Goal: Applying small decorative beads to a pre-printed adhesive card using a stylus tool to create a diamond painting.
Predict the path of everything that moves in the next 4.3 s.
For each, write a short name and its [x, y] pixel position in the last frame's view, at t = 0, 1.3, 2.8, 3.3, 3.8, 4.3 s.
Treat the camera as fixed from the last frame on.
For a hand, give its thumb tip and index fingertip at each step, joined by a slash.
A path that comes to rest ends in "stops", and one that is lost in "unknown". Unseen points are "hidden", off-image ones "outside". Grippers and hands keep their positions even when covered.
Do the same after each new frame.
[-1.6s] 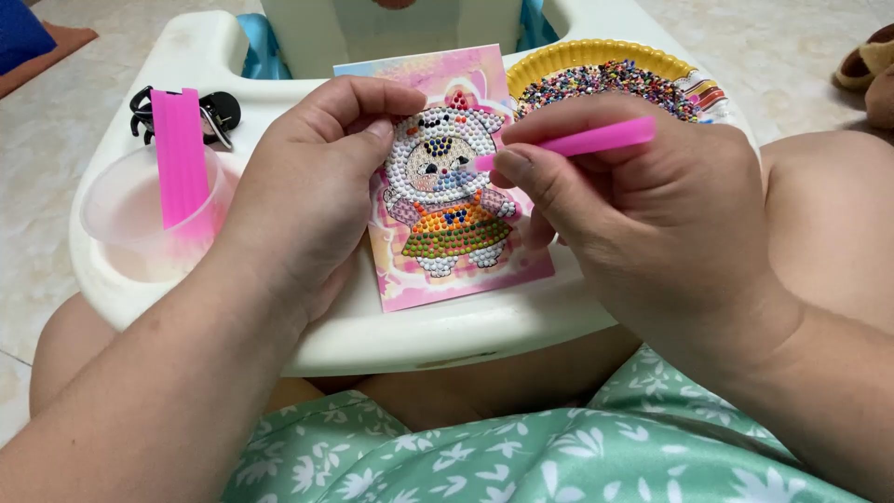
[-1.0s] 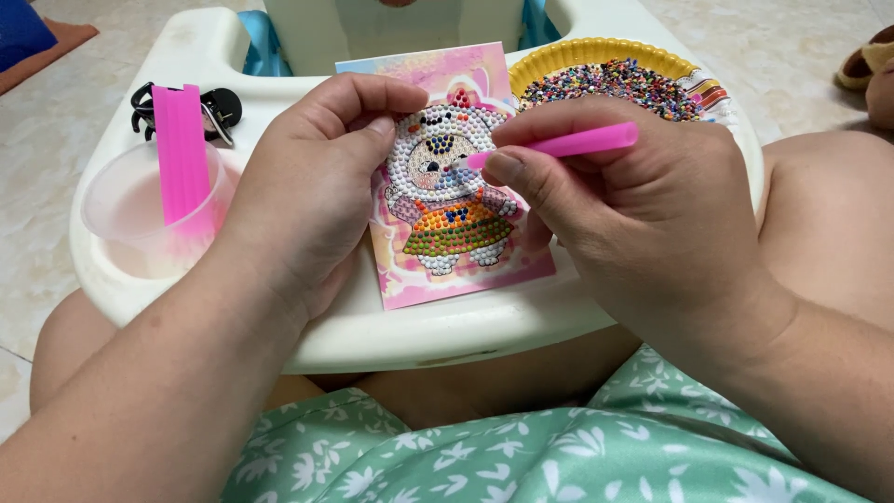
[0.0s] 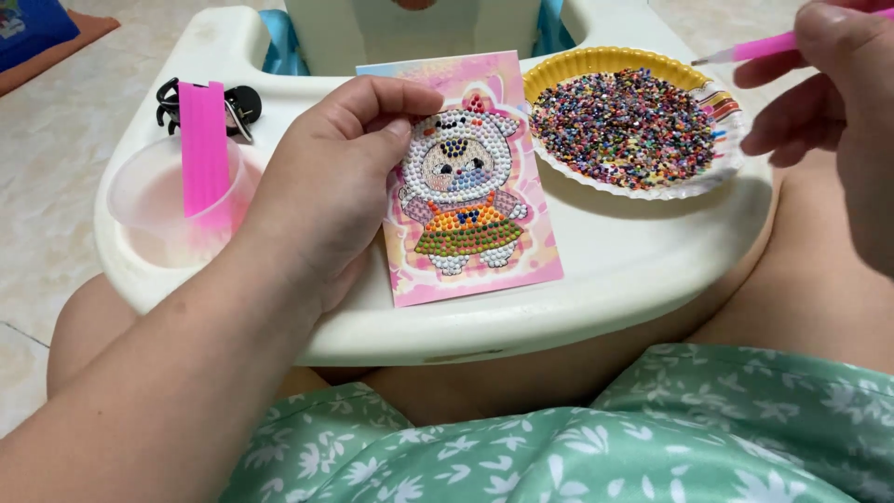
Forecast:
pink stylus pen: [796, 41] [708, 61] [768, 61] [750, 71] [678, 124] [745, 126]
right hand: [822, 19]/[758, 66] [673, 65]/[659, 82] [742, 50]/[721, 76] [708, 68]/[694, 91] [652, 127]/[624, 122] [700, 124]/[665, 126]

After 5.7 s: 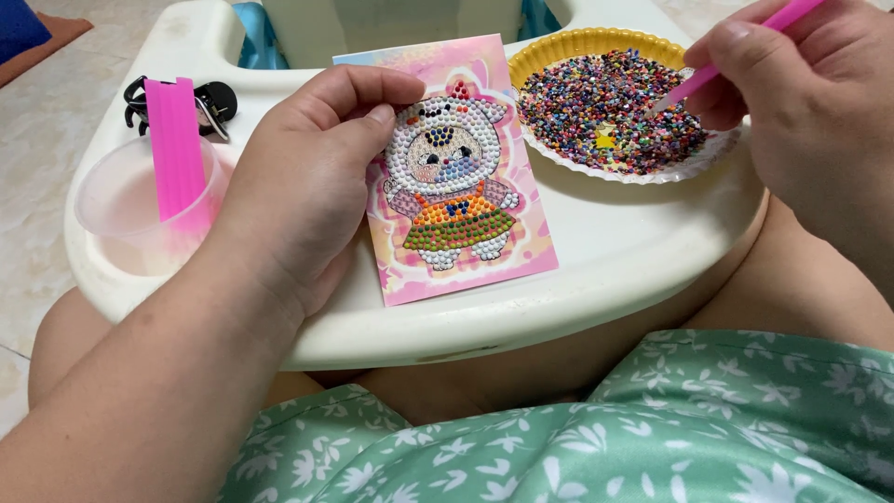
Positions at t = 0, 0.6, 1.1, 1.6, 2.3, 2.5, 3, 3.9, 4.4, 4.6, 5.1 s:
pink stylus pen: [743, 49] [721, 76] [748, 70] [729, 85] [737, 74] [670, 150] [642, 151] [621, 180] [619, 178] [626, 172] [588, 176]
right hand: [728, 32]/[689, 65] [694, 88]/[666, 100] [715, 81]/[688, 101] [695, 97]/[671, 119] [690, 83]/[663, 114] [619, 163]/[604, 184] [598, 155]/[580, 183] [584, 194]/[567, 224] [583, 187]/[568, 214] [593, 180]/[572, 183] [556, 181]/[548, 217]

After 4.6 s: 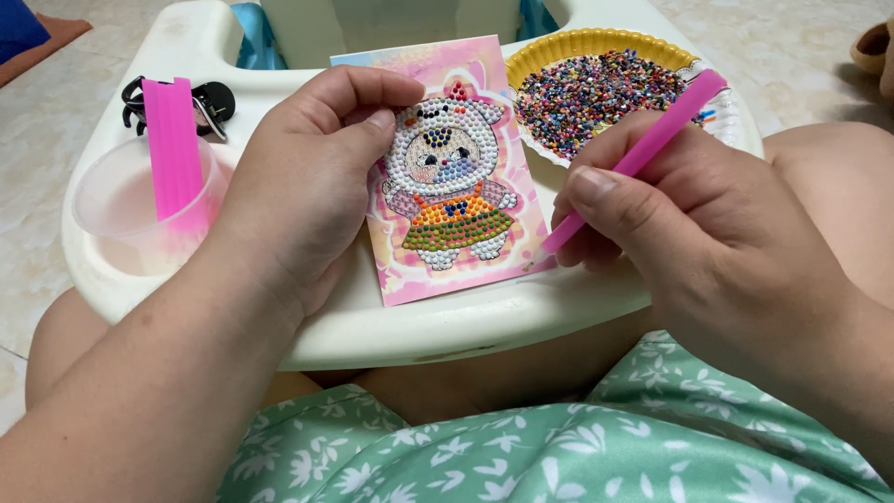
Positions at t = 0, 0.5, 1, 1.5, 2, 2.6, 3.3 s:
pink stylus pen: [624, 170] [587, 175] [571, 168] [563, 163] [603, 120] [558, 132] [543, 138]
right hand: [592, 178]/[571, 182] [555, 180]/[547, 216] [534, 179]/[522, 220] [529, 176]/[522, 211] [559, 125]/[556, 175] [500, 141]/[507, 136] [488, 145]/[491, 136]

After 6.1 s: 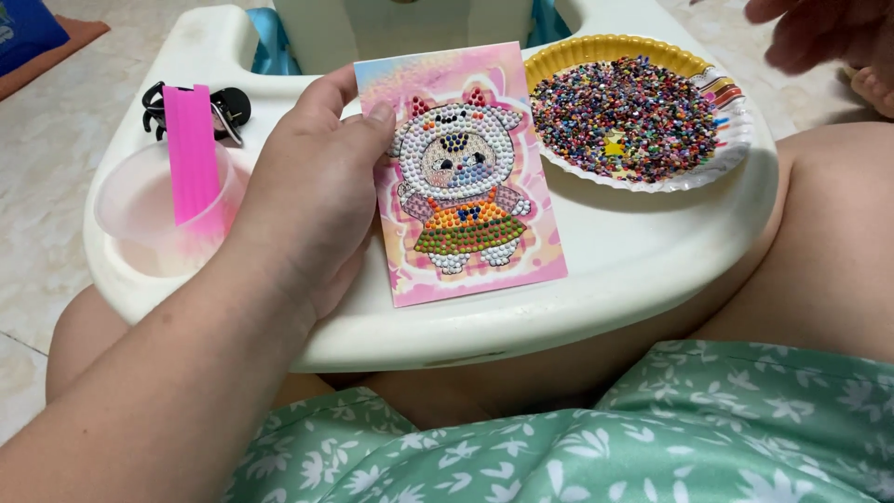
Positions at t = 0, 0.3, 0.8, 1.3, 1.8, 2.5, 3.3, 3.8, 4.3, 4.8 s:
pink stylus pen: hidden [777, 8] [678, 23] [639, 33] [628, 39] [662, 25] [683, 24] [710, 60] [723, 55] [709, 56]
left hand: [388, 108]/[397, 69] [412, 116]/[423, 76] [402, 119]/[408, 78] [410, 121]/[413, 80] [404, 111]/[412, 79] [404, 128]/[417, 74] [415, 122]/[420, 80] [408, 122]/[421, 73] stops
right hand: [856, 75]/[777, 11] [800, 1]/[739, 39] outside/[651, 55] [651, 15]/[628, 68] [640, 15]/[626, 73] [708, 4]/[654, 41] [713, 13]/[667, 55] [711, 33]/[695, 68] [716, 35]/[700, 64] [709, 27]/[693, 81]

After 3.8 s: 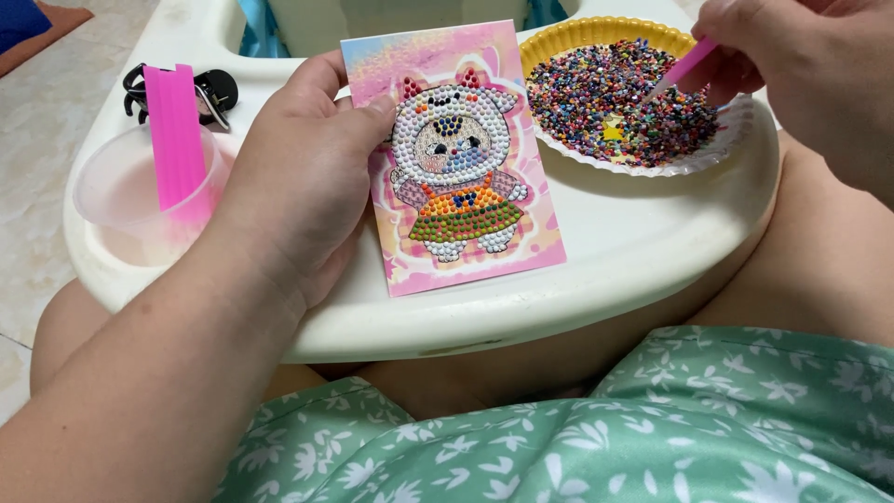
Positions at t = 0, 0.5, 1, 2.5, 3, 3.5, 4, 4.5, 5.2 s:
pink stylus pen: [712, 42] [726, 37] [711, 38] [568, 93] [581, 82] [733, 30] outside outside [703, 24]
left hand: [397, 110]/[410, 58] [395, 119]/[410, 60] [395, 116]/[410, 66] [390, 99]/[400, 55] [396, 96]/[401, 53] [403, 115]/[411, 63] [392, 117]/[418, 58] [399, 107]/[416, 56] [393, 88]/[416, 56]
right hand: [713, 13]/[697, 50] [718, 15]/[702, 47] [711, 7]/[694, 64] [508, 89]/[503, 114] [515, 84]/[510, 96] outside/[801, 5] outside/[801, 3] outside/[797, 5] [675, 29]/[646, 58]

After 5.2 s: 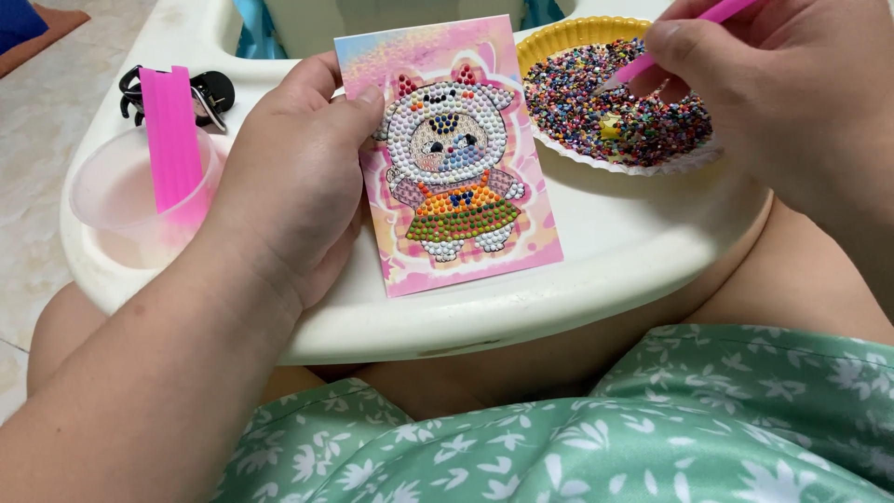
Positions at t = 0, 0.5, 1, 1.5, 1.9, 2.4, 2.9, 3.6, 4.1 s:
pink stylus pen: [691, 28] [659, 31] [652, 34] [681, 25] [677, 28] [658, 32] [666, 16] [584, 88] [571, 92]
right hand: [664, 33]/[637, 62] [625, 39]/[610, 70] [612, 47]/[601, 79] [682, 19]/[646, 66] [650, 19]/[624, 75] [622, 39]/[616, 74] outside/[637, 46] [516, 89]/[529, 97] [511, 96]/[518, 107]

